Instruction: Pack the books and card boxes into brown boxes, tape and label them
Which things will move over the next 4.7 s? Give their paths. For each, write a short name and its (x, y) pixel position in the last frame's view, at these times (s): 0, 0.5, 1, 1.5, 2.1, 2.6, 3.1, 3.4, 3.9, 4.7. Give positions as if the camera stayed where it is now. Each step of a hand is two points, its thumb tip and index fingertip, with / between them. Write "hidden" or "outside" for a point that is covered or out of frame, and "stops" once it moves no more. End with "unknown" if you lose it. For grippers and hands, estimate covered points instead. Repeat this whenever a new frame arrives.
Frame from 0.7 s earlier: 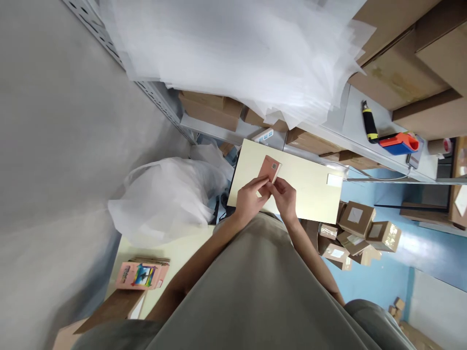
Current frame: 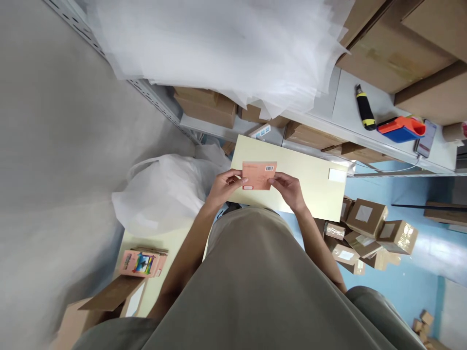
small pink picture book: (259, 175) (268, 184) (274, 180) (276, 183) (280, 184) (287, 187) (253, 178) (247, 162) (246, 158) (246, 155)
left hand: (250, 179)/(246, 177) (272, 188)/(263, 187) (283, 183)/(280, 185) (292, 185)/(282, 187) (302, 191)/(296, 193) (304, 201)/(306, 199) (251, 174)/(249, 174) (245, 161)/(244, 157) (223, 141)/(223, 138) (218, 82)/(214, 66)
right hand: (268, 179)/(266, 177) (293, 186)/(287, 188) (306, 189)/(302, 189) (315, 186)/(306, 191) (317, 185)/(306, 188) (303, 187)/(296, 181) (262, 179)/(263, 181) (253, 161)/(255, 162) (255, 148)/(254, 150) (270, 71)/(281, 63)

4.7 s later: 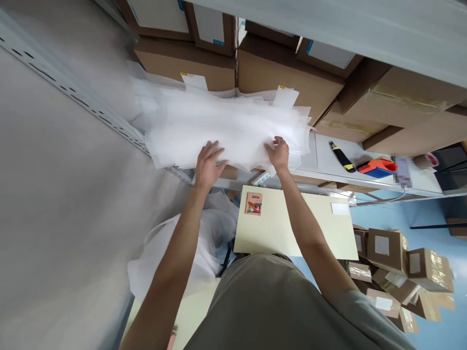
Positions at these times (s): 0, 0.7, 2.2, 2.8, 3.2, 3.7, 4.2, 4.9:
white foam wrapping sheet: (223, 131) (218, 130) (304, 223) (297, 224) (297, 224) (298, 227) stops
left hand: (230, 159)/(226, 149) (235, 166)/(226, 145) (276, 217)/(276, 217) (280, 226)/(277, 220) (277, 225)/(276, 222) (265, 220)/(266, 218) (251, 212)/(247, 207) (257, 208)/(255, 213)
right hand: (265, 144)/(272, 137) (261, 131)/(262, 135) (344, 231)/(339, 232) (328, 231)/(324, 229) (308, 236)/(305, 227) (300, 233)/(300, 226) (262, 215)/(261, 219) (266, 208)/(265, 208)

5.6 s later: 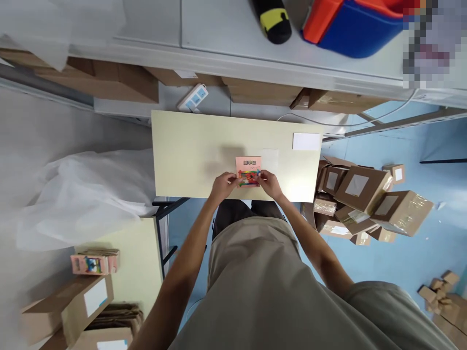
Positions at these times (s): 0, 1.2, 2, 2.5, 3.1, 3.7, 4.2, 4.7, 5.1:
small pink picture book: (249, 171) (251, 170) (249, 166) (250, 168) (248, 165) (237, 173) (233, 173) (233, 174) (234, 169)
white foam wrapping sheet: (246, 167) (241, 169) (246, 164) (250, 165) (248, 163) (238, 172) (232, 172) (232, 172) (233, 167)
left hand: (243, 177)/(237, 182) (244, 177)/(242, 177) (250, 176)/(249, 175) unknown
right hand: (254, 175)/(257, 179) (272, 172)/(275, 176) (253, 171)/(250, 173) (257, 157)/(258, 159) (256, 157)/(251, 149) (240, 162)/(235, 156) (229, 160)/(229, 146) (235, 168)/(228, 163) (247, 176)/(233, 170)

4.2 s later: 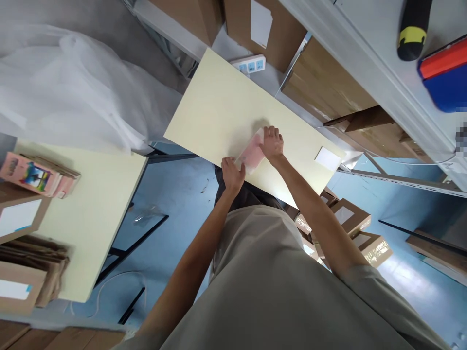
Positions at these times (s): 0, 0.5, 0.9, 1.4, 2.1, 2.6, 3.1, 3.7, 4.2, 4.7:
small pink picture book: (252, 154) (251, 155) (256, 151) (243, 143) (238, 137) (230, 127) (210, 90) (213, 92) stops
white foam wrapping sheet: (251, 153) (251, 153) (256, 149) (243, 143) (240, 136) (231, 127) (211, 89) stops
left hand: (243, 162)/(237, 158) (256, 167)/(248, 148) (255, 169)/(258, 151) (234, 150)/(238, 147) (223, 142)/(229, 135) (216, 127)/(221, 124) (199, 96)/(196, 96) (223, 100)/(223, 100) (301, 130)/(292, 132) (309, 155)/(295, 160)
right hand: (255, 140)/(260, 128) (257, 151)/(251, 143) (265, 163)/(254, 151) (253, 134)/(249, 128) (250, 137)/(259, 131) (234, 138)/(238, 136) (220, 105)/(221, 100) (255, 104)/(255, 109) (321, 140)/(312, 141) (335, 174)/(330, 169)

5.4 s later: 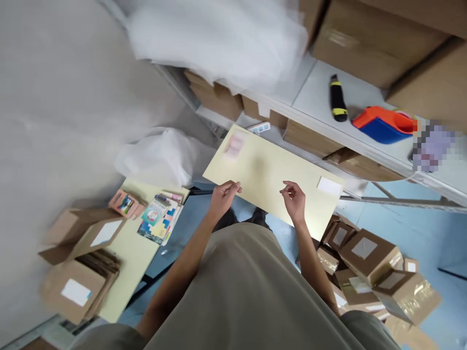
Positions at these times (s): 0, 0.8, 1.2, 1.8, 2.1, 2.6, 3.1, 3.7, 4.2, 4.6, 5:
brown cardboard box with white label: (73, 291) (73, 291) (73, 291) (73, 291) (80, 287) (72, 302) outside (70, 245) (208, 191) (253, 172) (266, 168)
left hand: (240, 182)/(240, 194) (60, 266)/(83, 267) (27, 309)/(51, 302) (10, 346)/(35, 338) unknown
right hand: (284, 189)/(283, 184) (89, 233)/(103, 226) (55, 251)/(72, 245) outside/(24, 298) (90, 288)/(94, 285) (74, 294)/(78, 294) outside (108, 253)/(127, 236) (229, 218)/(243, 202) (275, 182)/(280, 183) (279, 176)/(288, 178)

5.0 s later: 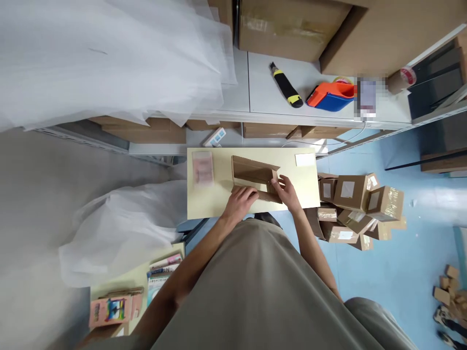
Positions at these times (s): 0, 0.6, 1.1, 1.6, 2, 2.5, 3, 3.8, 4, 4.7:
brown cardboard box with white label: (256, 178) (261, 175) stops
orange and blue tape dispenser: (331, 95) (331, 95) (331, 95) (331, 95) (331, 95) (331, 95) (331, 95) (331, 95) (325, 95) (299, 154)
left hand: (250, 196)/(260, 196) (266, 185)/(266, 177) (252, 169)/(248, 168) (261, 180)/(253, 172) (256, 178)/(246, 162) (252, 172)/(251, 170) (253, 171)/(249, 172) (292, 121)/(300, 116) (317, 99)/(326, 92) (297, 169)/(291, 168)
right hand: (272, 178)/(277, 174) (280, 172)/(280, 167) (287, 170)/(285, 168) (282, 182)/(279, 170) (286, 168)/(284, 170) (288, 170)/(282, 169) (286, 171)/(282, 172) (331, 110)/(334, 96) (322, 97)/(327, 87) (298, 165)/(298, 158)

